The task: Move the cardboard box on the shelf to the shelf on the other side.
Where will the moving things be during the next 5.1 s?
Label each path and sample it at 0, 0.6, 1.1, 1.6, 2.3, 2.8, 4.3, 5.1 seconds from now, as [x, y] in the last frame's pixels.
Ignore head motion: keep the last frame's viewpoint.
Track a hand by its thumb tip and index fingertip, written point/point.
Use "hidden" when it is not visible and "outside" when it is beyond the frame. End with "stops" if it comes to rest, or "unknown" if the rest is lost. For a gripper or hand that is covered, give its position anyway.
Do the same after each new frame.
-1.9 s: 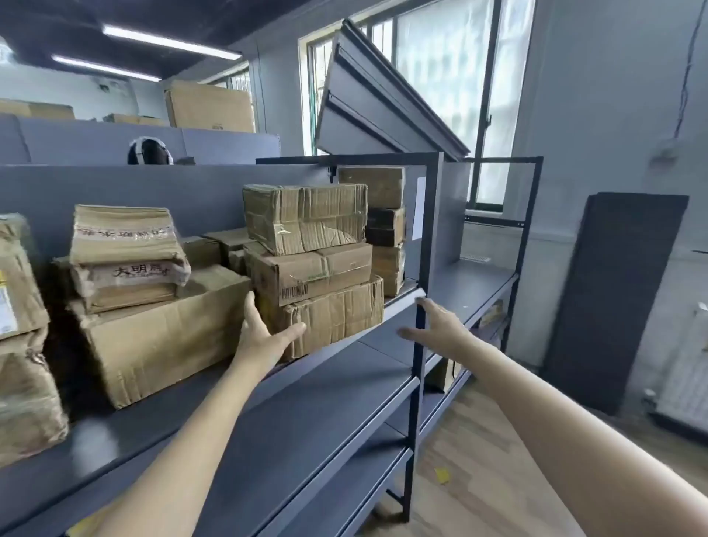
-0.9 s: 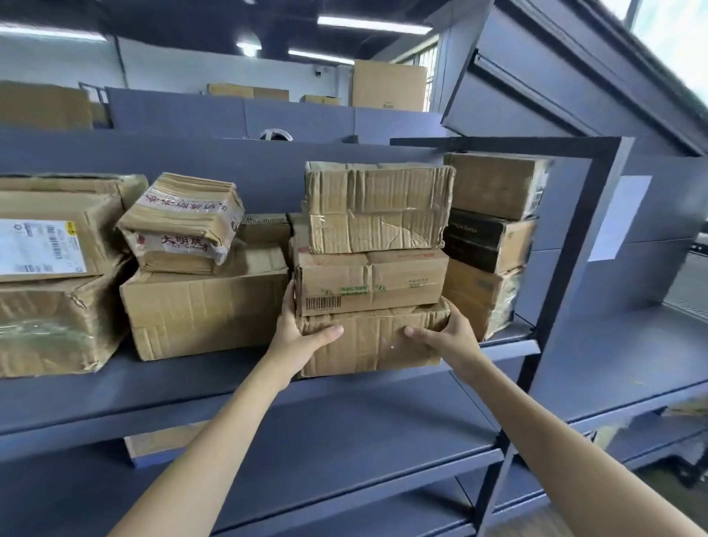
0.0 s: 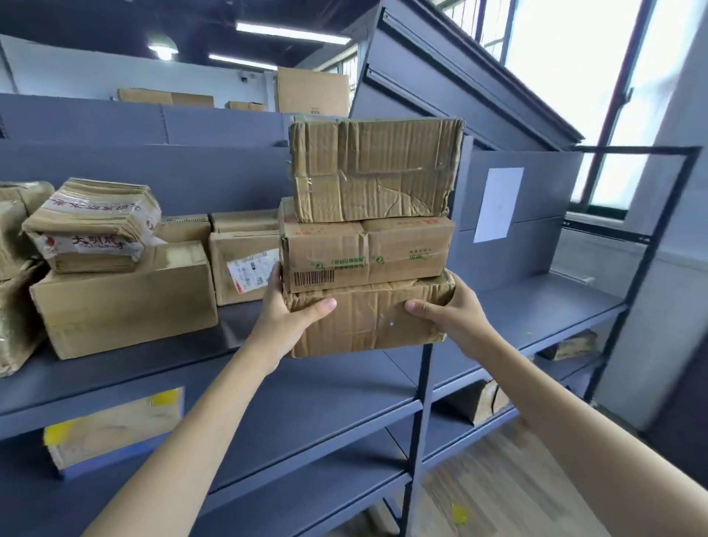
stack of three wide cardboard boxes: [371, 244] [558, 295] [549, 291] [538, 284] [533, 275] [533, 271] hidden hidden
left hand: [333, 303]/[305, 264] [518, 350]/[499, 313] [524, 327]/[504, 313] [537, 313]/[512, 305] [537, 297]/[516, 287] [534, 297]/[520, 284] [527, 338]/[495, 324] [411, 289]/[374, 272]
right hand: [403, 306]/[416, 271] [594, 360]/[600, 329] [570, 338]/[585, 317] [568, 316]/[568, 298] [559, 299]/[556, 287] [559, 296]/[557, 281] [524, 322]/[485, 292] [416, 285]/[412, 252]

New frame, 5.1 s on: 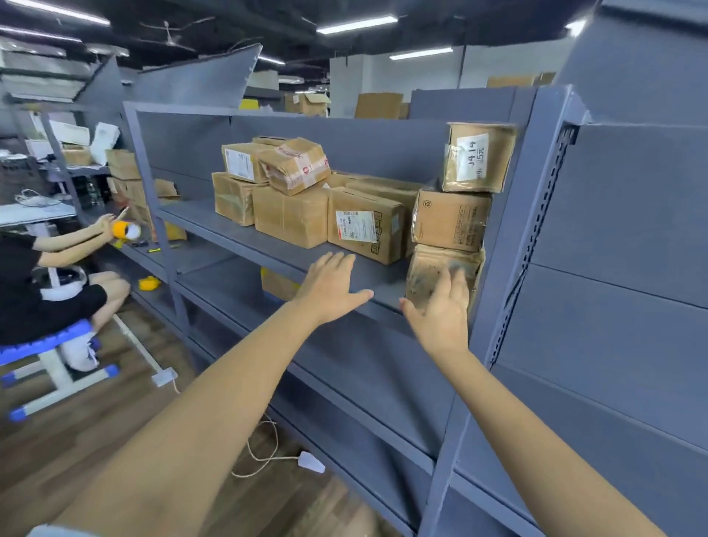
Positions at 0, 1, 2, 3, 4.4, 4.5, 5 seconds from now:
stack of three narrow cardboard boxes: [454, 219] [419, 212] [344, 224] [696, 476] outside outside outside
left hand: [372, 289]/[350, 250] [392, 263]/[397, 227] [310, 305]/[321, 261] outside/[531, 495] outside outside outside
right hand: [404, 297]/[450, 265] [403, 273]/[436, 253] [334, 322]/[376, 278] outside outside outside outside

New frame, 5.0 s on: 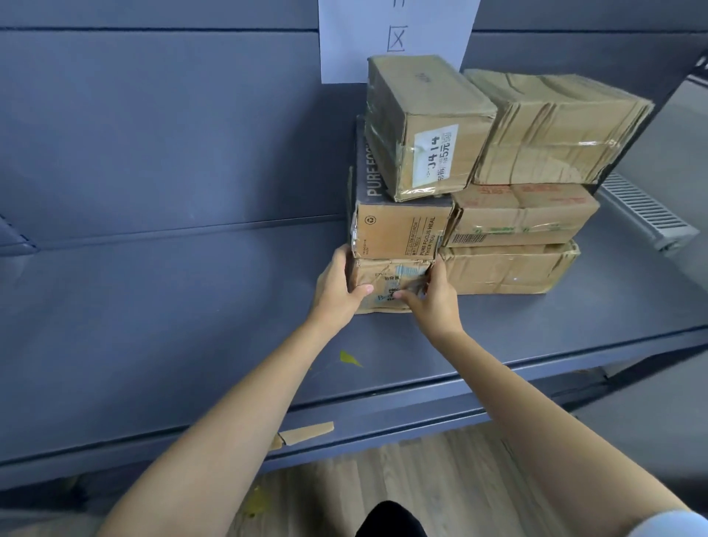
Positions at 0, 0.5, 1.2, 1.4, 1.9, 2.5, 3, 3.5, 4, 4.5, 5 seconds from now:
stack of three narrow cardboard boxes: [404, 205] [393, 227] [393, 227] [393, 227] hidden hidden hidden hidden hidden hidden hidden
left hand: [369, 285]/[354, 246] [301, 287]/[270, 232] outside unknown
right hand: [401, 296]/[421, 261] [391, 319]/[418, 295] outside unknown

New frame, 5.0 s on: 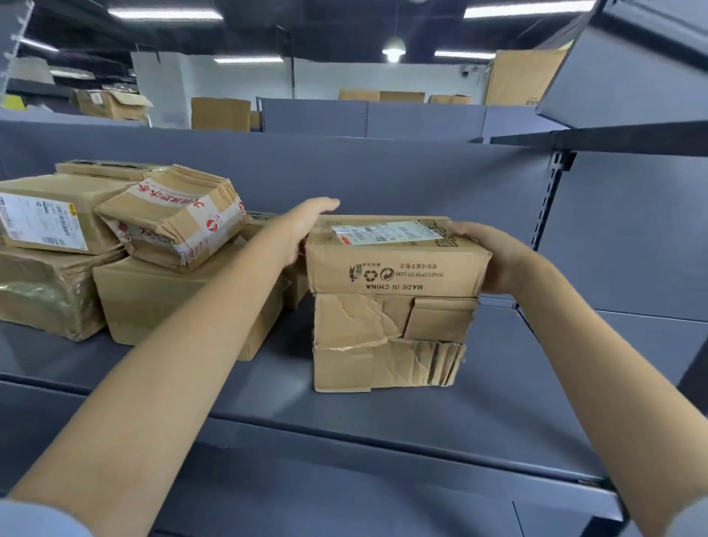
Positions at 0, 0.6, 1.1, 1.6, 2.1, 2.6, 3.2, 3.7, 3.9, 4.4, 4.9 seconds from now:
small cardboard box with red-lettered tape: [174, 217] [174, 217] [178, 216] [179, 216] [303, 125] [418, 200] stops
large plain cardboard box: [177, 304] [177, 304] [177, 304] [177, 304] [177, 304] [177, 304] [177, 304] [193, 300] [193, 302] [184, 329] [166, 334]
left hand: [344, 204]/[344, 224] [249, 192]/[225, 172] [135, 212]/[108, 194] [124, 217]/[127, 207] [233, 97]/[245, 101] [379, 188]/[372, 186] [207, 200]/[196, 199] [123, 277]/[99, 280] [129, 276]/[114, 282] [100, 285]/[87, 299] [273, 330]/[275, 290]
right hand: [441, 224]/[429, 242] [467, 228]/[437, 238] [228, 144]/[273, 113] [160, 220]/[177, 223] [297, 64]/[304, 96] [435, 154]/[433, 184] [232, 172]/[259, 143] [211, 284]/[267, 262] [225, 284]/[267, 264] [224, 312]/[268, 285] [374, 324]/[399, 312]

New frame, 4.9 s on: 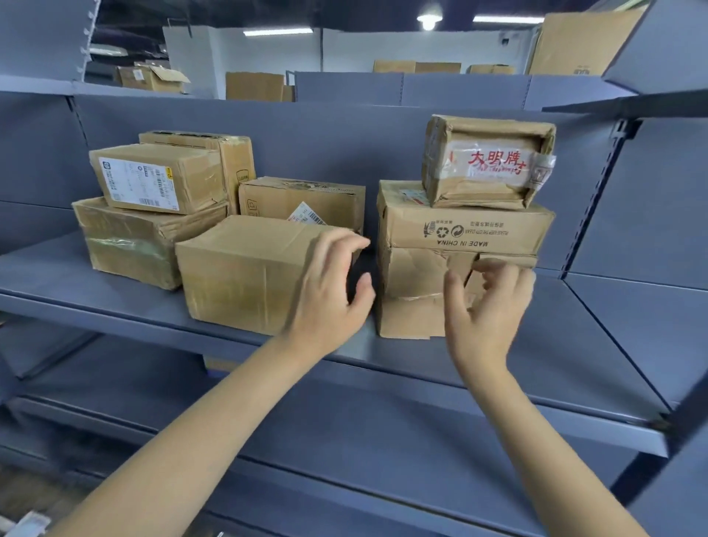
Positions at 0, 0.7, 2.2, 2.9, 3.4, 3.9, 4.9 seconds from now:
flat cardboard box with shipping label: [465, 221] [471, 186] [255, 109] [254, 108] [332, 35] outside hidden
crumpled cardboard box with torn flaps: [437, 291] [456, 260] [246, 195] [251, 195] [318, 155] [545, 183] hidden
small cardboard box with red-lettered tape: [487, 162] [503, 118] [258, 14] [252, 11] outside outside hidden
large plain cardboard box: [254, 275] [254, 275] [254, 275] [254, 293] [307, 276] [471, 361] hidden
left hand: [364, 272]/[363, 239] [429, 220]/[403, 208] [199, 153]/[201, 129] [211, 215]/[212, 200] [265, 181]/[270, 164] [436, 209]/[446, 202] unknown
right hand: [452, 270]/[469, 264] [499, 222]/[511, 214] [292, 151]/[308, 141] [279, 231]/[328, 202] [355, 208]/[393, 185] [610, 290]/[666, 248] unknown

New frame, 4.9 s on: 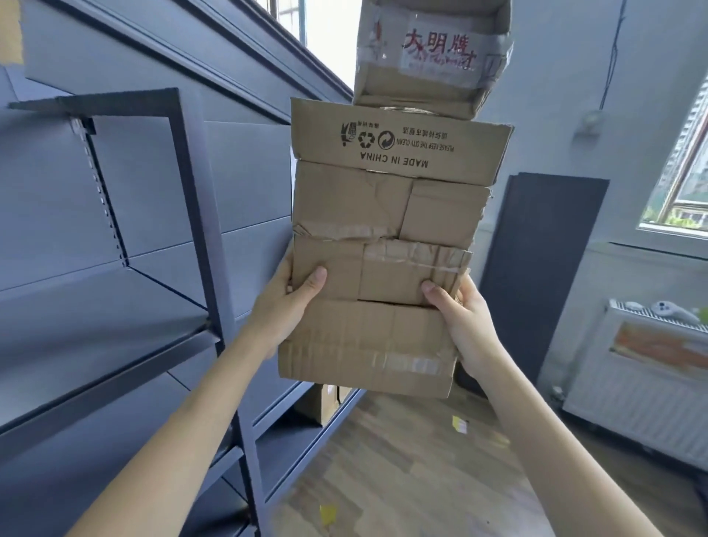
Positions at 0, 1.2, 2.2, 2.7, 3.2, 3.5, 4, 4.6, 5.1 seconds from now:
flat cardboard box with shipping label: [398, 142] [336, 200] [303, 235] [305, 234] [305, 234] [305, 234] [305, 234] hidden hidden
crumpled cardboard box with torn flaps: [384, 236] [332, 239] [302, 268] [308, 264] [308, 264] [308, 264] [308, 264] hidden hidden
small cardboard box with red-lettered tape: [433, 55] [340, 168] [301, 208] [303, 206] [303, 206] [303, 206] hidden hidden hidden
large plain cardboard box: [368, 347] [336, 289] [309, 304] [313, 300] [313, 300] [313, 300] [313, 300] hidden hidden
left hand: [329, 258]/[310, 240] [317, 260]/[300, 255] [294, 285]/[271, 289] [294, 295]/[261, 291] [287, 302]/[263, 295] [298, 313]/[274, 311] [276, 403]/[224, 417] outside unknown
right hand: [423, 286]/[425, 261] [354, 252]/[356, 256] [316, 276]/[318, 269] [324, 292]/[336, 285] [307, 296]/[311, 276] [309, 309]/[300, 288] [292, 375]/[259, 352] [6, 475]/outside outside

